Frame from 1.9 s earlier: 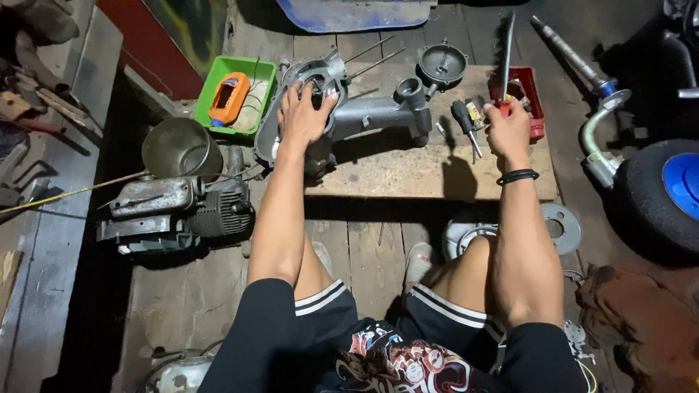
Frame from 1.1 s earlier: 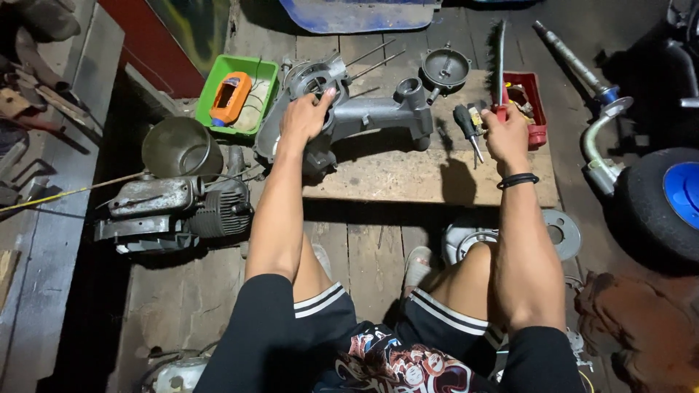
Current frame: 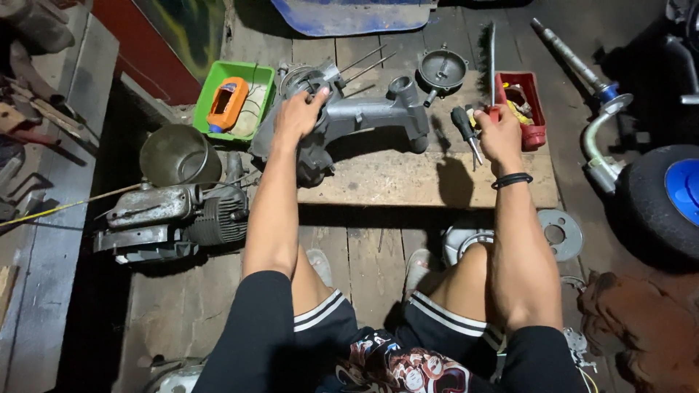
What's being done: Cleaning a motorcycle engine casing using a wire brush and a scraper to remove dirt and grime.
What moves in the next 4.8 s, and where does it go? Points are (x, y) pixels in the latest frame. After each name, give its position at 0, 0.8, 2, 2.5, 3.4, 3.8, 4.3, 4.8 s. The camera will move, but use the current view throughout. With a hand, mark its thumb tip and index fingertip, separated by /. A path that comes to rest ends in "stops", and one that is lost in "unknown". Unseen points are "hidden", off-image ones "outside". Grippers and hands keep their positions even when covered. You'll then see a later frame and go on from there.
wire brush with red handle: (491, 74) (493, 81) (455, 78) (432, 78) (424, 83) (424, 81) (370, 147) (365, 140)
grey metal engine casing: (341, 117) (339, 116) (342, 114) (333, 120) stops
left hand: (325, 90)/(313, 109) (322, 86)/(309, 104) (308, 93)/(294, 92) (286, 117)/(304, 111) (277, 144)/(270, 133) (270, 133)/(264, 127) (269, 124)/(268, 125) (278, 130)/(274, 126)
right hand: (478, 112)/(484, 112) (481, 118)/(486, 119) (446, 109)/(451, 121) (430, 106)/(431, 118) (422, 111)/(429, 128) (428, 112)/(433, 111) (392, 151)/(409, 153) (386, 150)/(400, 151)

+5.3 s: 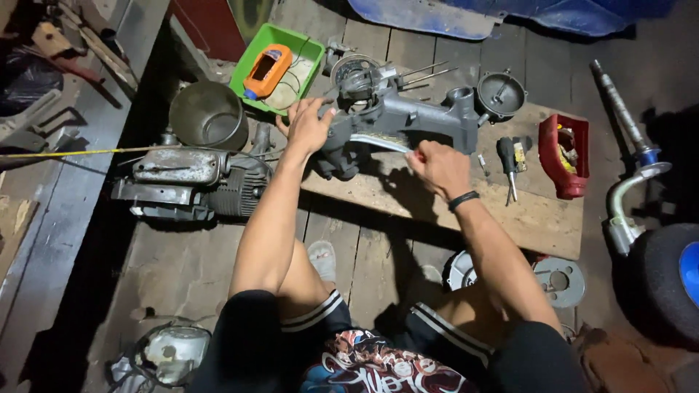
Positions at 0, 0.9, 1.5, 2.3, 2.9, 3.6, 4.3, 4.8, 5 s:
wire brush with red handle: (390, 145) (397, 142) (423, 140) (425, 142) (413, 138) (425, 138) (400, 140) (409, 140) (395, 141)
right hand: (409, 158)/(424, 160) (416, 152)/(434, 157) (441, 153)/(460, 158) (445, 156)/(460, 163) (430, 152)/(446, 160) (443, 151)/(461, 157) (417, 152)/(436, 159) (428, 152)/(444, 160) (413, 153)/(431, 161)

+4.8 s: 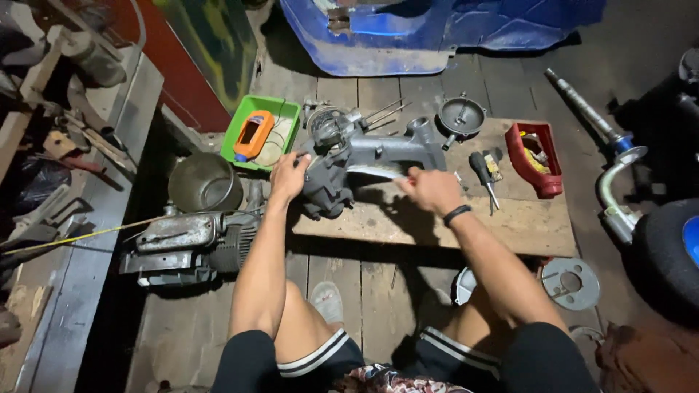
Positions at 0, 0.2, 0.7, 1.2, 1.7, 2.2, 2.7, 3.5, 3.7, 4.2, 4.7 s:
wire brush with red handle: (382, 174) (369, 177) (372, 177) (382, 174) (398, 171) (380, 176) (361, 181) (373, 174) (358, 181) stops
right hand: (400, 182)/(418, 187) (388, 185)/(406, 190) (392, 185)/(410, 190) (397, 179)/(418, 188) (412, 179)/(435, 186) (397, 186)/(418, 190) (375, 191)/(396, 195) (391, 182)/(412, 189) (374, 191)/(393, 195) stops

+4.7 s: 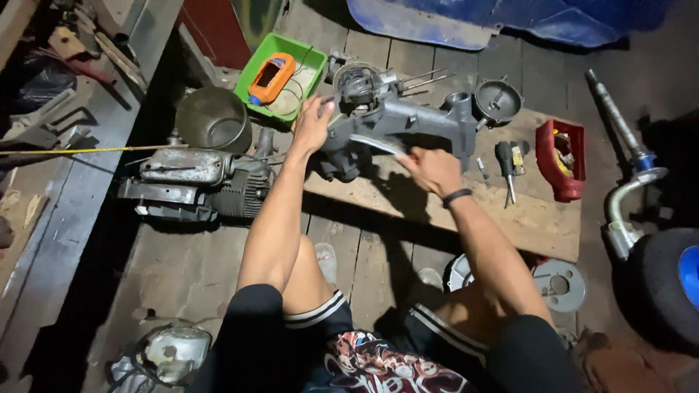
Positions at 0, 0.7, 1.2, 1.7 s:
wire brush with red handle: (386, 147) (386, 147) (390, 147) (403, 143)
right hand: (399, 157)/(419, 169) (402, 159)/(419, 170) (405, 155)/(426, 169) (417, 151)/(439, 164)

